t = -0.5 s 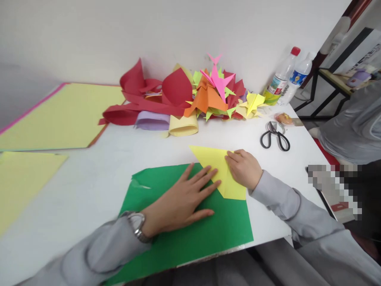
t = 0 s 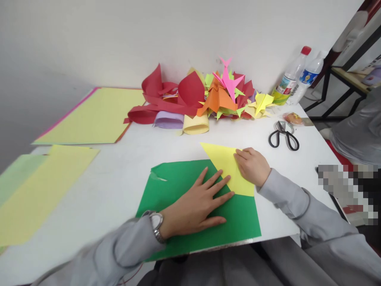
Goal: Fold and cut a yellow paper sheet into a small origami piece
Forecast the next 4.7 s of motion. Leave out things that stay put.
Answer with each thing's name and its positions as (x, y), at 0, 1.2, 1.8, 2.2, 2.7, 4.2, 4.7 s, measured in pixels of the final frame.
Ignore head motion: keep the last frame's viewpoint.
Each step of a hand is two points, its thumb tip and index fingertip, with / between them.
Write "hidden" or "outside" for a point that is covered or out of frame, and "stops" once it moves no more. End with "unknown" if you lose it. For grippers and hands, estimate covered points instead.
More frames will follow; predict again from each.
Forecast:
folded yellow paper with a pointed tip: (231, 167) (229, 177) (221, 170) (222, 146) (220, 161) (220, 163) (216, 168)
left hand: (224, 221)/(235, 195) (220, 174)/(219, 154) (207, 178)/(210, 162) (213, 155)/(218, 150) (210, 153)/(212, 154) (210, 158)/(216, 159) (208, 156)/(211, 159)
right hand: (239, 161)/(233, 156) (241, 157)/(232, 147) (242, 155)/(235, 148) (248, 144)/(248, 134) (237, 154)/(238, 154) (239, 156)/(237, 158) (238, 155)/(235, 154)

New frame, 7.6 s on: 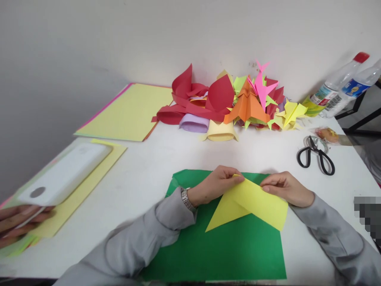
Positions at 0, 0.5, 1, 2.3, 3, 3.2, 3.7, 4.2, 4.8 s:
folded yellow paper with a pointed tip: (250, 201) (255, 213) (254, 211) (251, 178) (251, 185) (251, 185) (262, 166) (266, 162) (262, 162)
left hand: (247, 178)/(245, 187) (253, 189)/(252, 197) (254, 184)/(246, 197) (261, 190)/(263, 182) (262, 196)/(259, 181) (262, 197)/(263, 186) (241, 169)/(255, 176) (257, 184)/(253, 177) (257, 181)/(253, 178)
right hand: (262, 188)/(259, 191) (257, 193)/(256, 200) (257, 193)/(258, 201) (265, 174)/(262, 179) (271, 172)/(271, 188) (275, 170)/(272, 186) (273, 169)/(276, 185) (274, 171)/(270, 183) (263, 178)/(259, 186)

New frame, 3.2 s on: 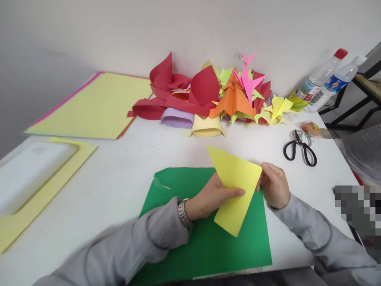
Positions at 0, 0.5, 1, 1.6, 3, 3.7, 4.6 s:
folded yellow paper with a pointed tip: (238, 180) (249, 161) (252, 157) (249, 157) (251, 158) (254, 157) (259, 179)
left hand: (248, 192)/(250, 180) (227, 165)/(241, 172) (243, 179)/(240, 172) (244, 176)/(240, 174) (237, 166)/(240, 177) (236, 169)/(234, 173) (222, 177)/(227, 173)
right hand: (262, 164)/(259, 180) (260, 163)/(263, 178) (260, 165)/(257, 177) (250, 172)/(246, 180) (244, 177)/(245, 184) (246, 176)/(248, 183) (259, 178)/(255, 176)

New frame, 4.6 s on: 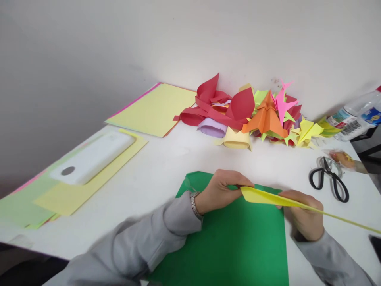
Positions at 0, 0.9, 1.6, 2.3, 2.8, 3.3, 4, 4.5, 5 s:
folded yellow paper with a pointed tip: (287, 203) (286, 210) (283, 207) (286, 203) (289, 208) (289, 206) (289, 199) (293, 195) (291, 179)
left hand: (252, 192)/(256, 189) (254, 210)/(260, 202) (252, 203)/(255, 202) (252, 207)/(254, 199) (248, 199)/(256, 199) (248, 198)/(254, 198) (246, 194)/(254, 196) (250, 187)/(248, 194) (249, 179)/(246, 184)
right hand: (284, 201)/(279, 198) (280, 207)/(274, 203) (278, 204)/(270, 205) (279, 201)/(273, 200) (284, 207)/(277, 197) (281, 202)/(276, 196) (280, 196)/(276, 197) (275, 196)/(274, 200) (277, 193)/(276, 197)

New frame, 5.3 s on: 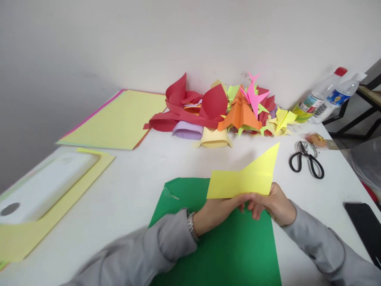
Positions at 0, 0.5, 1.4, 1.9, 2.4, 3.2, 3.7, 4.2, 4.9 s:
folded yellow paper with a pointed tip: (251, 177) (242, 171) (238, 175) (238, 174) (236, 175) (232, 174) (229, 172) (233, 174) (238, 176)
left hand: (252, 197)/(246, 205) (243, 183)/(239, 190) (247, 189)/(244, 196) (250, 190)/(246, 196) (252, 191)/(246, 205) (248, 187)/(243, 205) (247, 186)/(242, 200) (251, 191)/(245, 206) (250, 193)/(243, 208)
right hand: (250, 195)/(249, 203) (249, 194)/(249, 197) (257, 180)/(254, 193) (256, 180)/(255, 194) (255, 181)/(254, 195) (250, 190)/(255, 199) (253, 188)/(253, 195) (250, 195)/(255, 199) (251, 196)/(252, 201)

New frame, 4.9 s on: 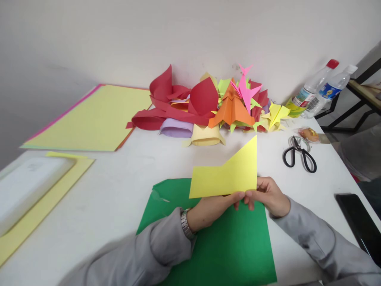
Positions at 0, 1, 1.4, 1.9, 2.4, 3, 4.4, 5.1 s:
folded yellow paper with a pointed tip: (232, 174) (229, 172) (230, 172) (234, 174) (236, 175) (240, 174) (256, 164) (257, 162)
left hand: (245, 191)/(238, 207) (242, 188)/(233, 207) (242, 188)/(235, 205) (243, 193)/(238, 207) (244, 196)/(239, 201) (244, 194)/(237, 203) (229, 179)/(222, 182) (227, 174)/(221, 180)
right hand: (246, 194)/(246, 199) (251, 186)/(260, 193) (247, 190)/(248, 194) (245, 196)/(248, 201) (247, 198)/(251, 200) (246, 194)/(249, 202) (259, 181)/(265, 188) (261, 178)/(268, 185)

